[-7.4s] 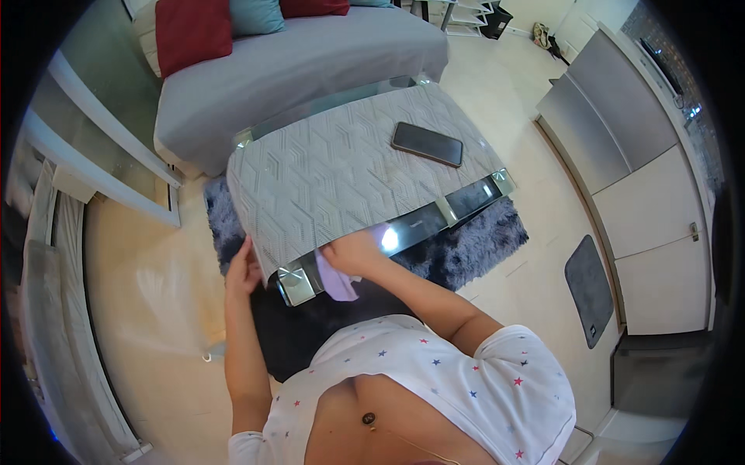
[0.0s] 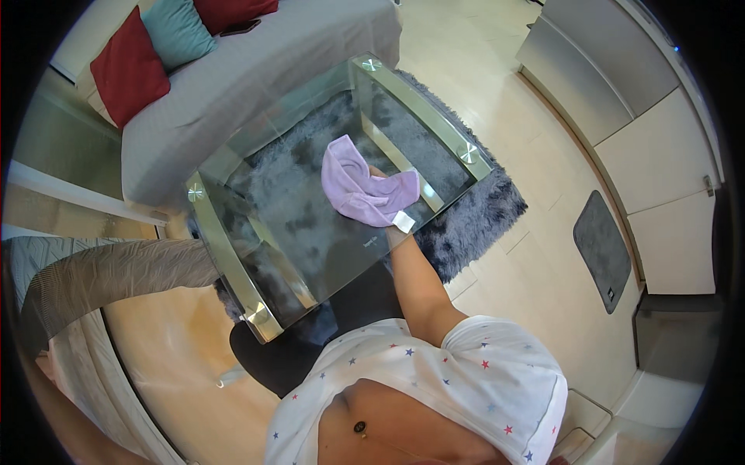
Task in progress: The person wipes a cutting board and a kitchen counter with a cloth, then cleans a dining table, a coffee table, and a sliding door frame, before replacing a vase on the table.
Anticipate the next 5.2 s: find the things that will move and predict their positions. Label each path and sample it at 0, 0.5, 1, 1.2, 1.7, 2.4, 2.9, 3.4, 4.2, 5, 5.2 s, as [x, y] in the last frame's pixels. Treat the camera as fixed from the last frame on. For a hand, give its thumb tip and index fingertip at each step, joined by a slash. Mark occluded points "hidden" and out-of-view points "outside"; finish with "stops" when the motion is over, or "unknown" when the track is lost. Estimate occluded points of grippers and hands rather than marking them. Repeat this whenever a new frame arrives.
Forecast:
gray quilted table mat: hidden hidden [106, 270] [174, 249] [230, 239] [203, 234] stops
purple cleaning cloth: [367, 186] [367, 186] [367, 186] [367, 186] [367, 186] [278, 206] stops

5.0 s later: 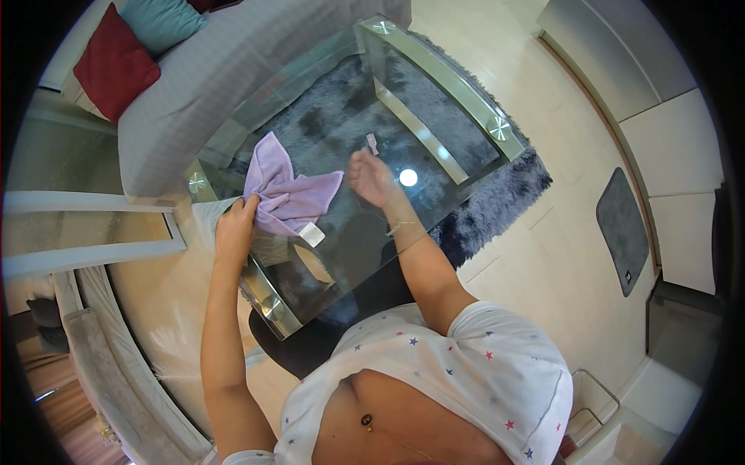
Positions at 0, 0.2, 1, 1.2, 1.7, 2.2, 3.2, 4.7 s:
gray quilted table mat: [209, 224] [209, 223] [211, 222] [211, 222] [208, 228] [211, 231] [210, 235] [200, 253]
purple cleaning cloth: [287, 191] [287, 190] [289, 182] [285, 185] [290, 176] [294, 173] [292, 176] [291, 195]
small pink strip: [372, 143] [371, 142] [429, 193] [496, 214] [506, 212] [529, 208] hidden hidden
left hand: [247, 217]/[254, 201] [246, 217]/[253, 200] [248, 209]/[254, 192] [245, 208]/[251, 193] [249, 202]/[253, 189] [253, 203]/[256, 189] [252, 206]/[254, 191] [216, 231]/[212, 218]
right hand: [362, 150]/[359, 159] [381, 139]/[372, 149] [426, 193]/[424, 195] [492, 214]/[490, 216] [507, 212]/[508, 209] [532, 200]/[526, 210] [617, 181]/[597, 195] [294, 238]/[281, 221]

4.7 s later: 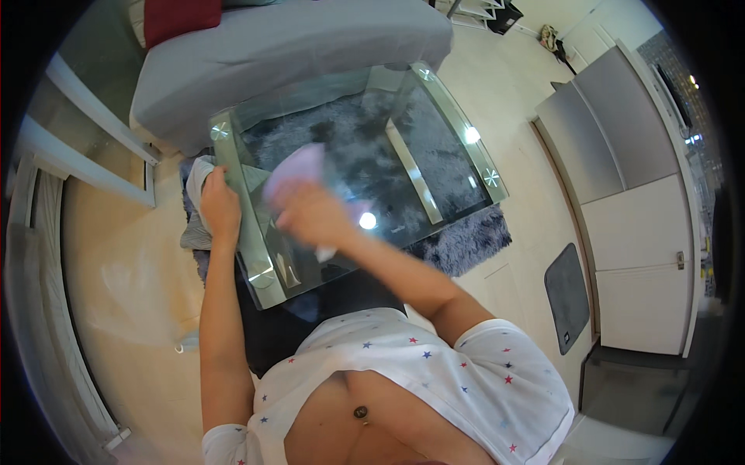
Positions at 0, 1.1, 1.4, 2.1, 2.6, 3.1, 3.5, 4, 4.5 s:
gray quilted table mat: [198, 198] [254, 197] [251, 195] [256, 186] [250, 187] [211, 196] [206, 196] [209, 174] [202, 178]
purple cleaning cloth: [303, 180] [418, 186] [402, 194] [452, 176] [362, 114] [441, 111] [438, 114] [447, 85] [324, 107]
left hand: [223, 182]/[226, 169] [220, 181]/[223, 168] [217, 181]/[219, 172] [217, 181]/[218, 175] [223, 184]/[225, 173] [233, 179]/[235, 164] [228, 180]/[230, 165] [228, 190]/[232, 174] [198, 197]/[200, 188]
right hand: [301, 215]/[295, 195] [393, 214]/[392, 197] [397, 227]/[391, 208] [448, 192]/[446, 174] [353, 142]/[349, 127] [412, 119]/[413, 109] [406, 125]/[405, 117] [421, 85]/[427, 78] [314, 126]/[312, 109]

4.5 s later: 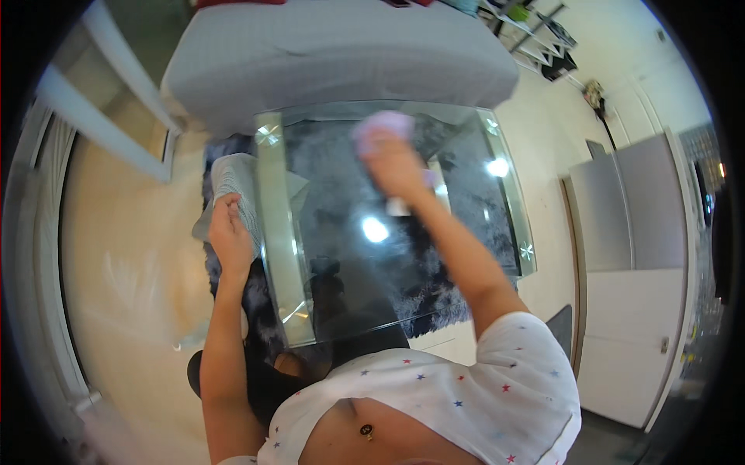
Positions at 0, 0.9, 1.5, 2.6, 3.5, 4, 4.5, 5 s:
gray quilted table mat: [241, 188] [221, 243] [230, 234] [233, 211] [180, 163] [116, 122] [109, 40] outside
purple cleaning cloth: [387, 137] [295, 147] [321, 121] [320, 295] [298, 233] [494, 221] [281, 191] [598, 201]
left hand: [233, 208]/[237, 198] [178, 252]/[180, 245] [185, 235]/[188, 229] [191, 209]/[191, 201] [119, 128]/[119, 119] unknown
right hand: [372, 156]/[373, 136] [290, 184]/[281, 160] [303, 141]/[300, 122] [313, 323]/[303, 306] [292, 261]/[284, 242] [496, 184]/[494, 178] [245, 132]/[246, 114] [619, 168]/[626, 149]

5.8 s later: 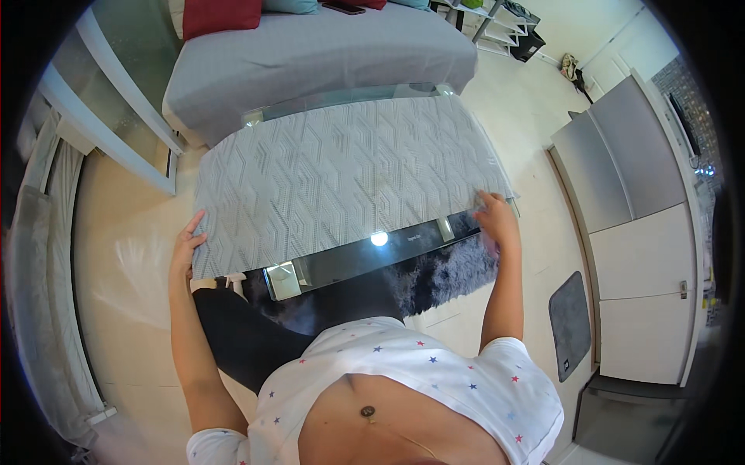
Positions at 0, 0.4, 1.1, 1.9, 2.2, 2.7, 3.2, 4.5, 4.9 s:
gray quilted table mat: [343, 177] [368, 174] stops
purple cleaning cloth: [487, 227] [414, 192] [354, 175] [327, 159] [449, 118] [397, 118] [416, 121] [294, 245] [465, 173]
left hand: [207, 237]/[207, 211] [247, 212]/[232, 192] [288, 212]/[272, 189] [283, 218]/[265, 194] [285, 217]/[269, 191] [292, 211]/[279, 185] unknown
right hand: [482, 209]/[483, 195] [412, 161]/[420, 154] [319, 190]/[311, 177] [310, 172]/[301, 161] [424, 108]/[427, 99] [381, 128]/[383, 117] [388, 111]/[393, 105] [302, 273]/[285, 250] [458, 175]/[471, 164]

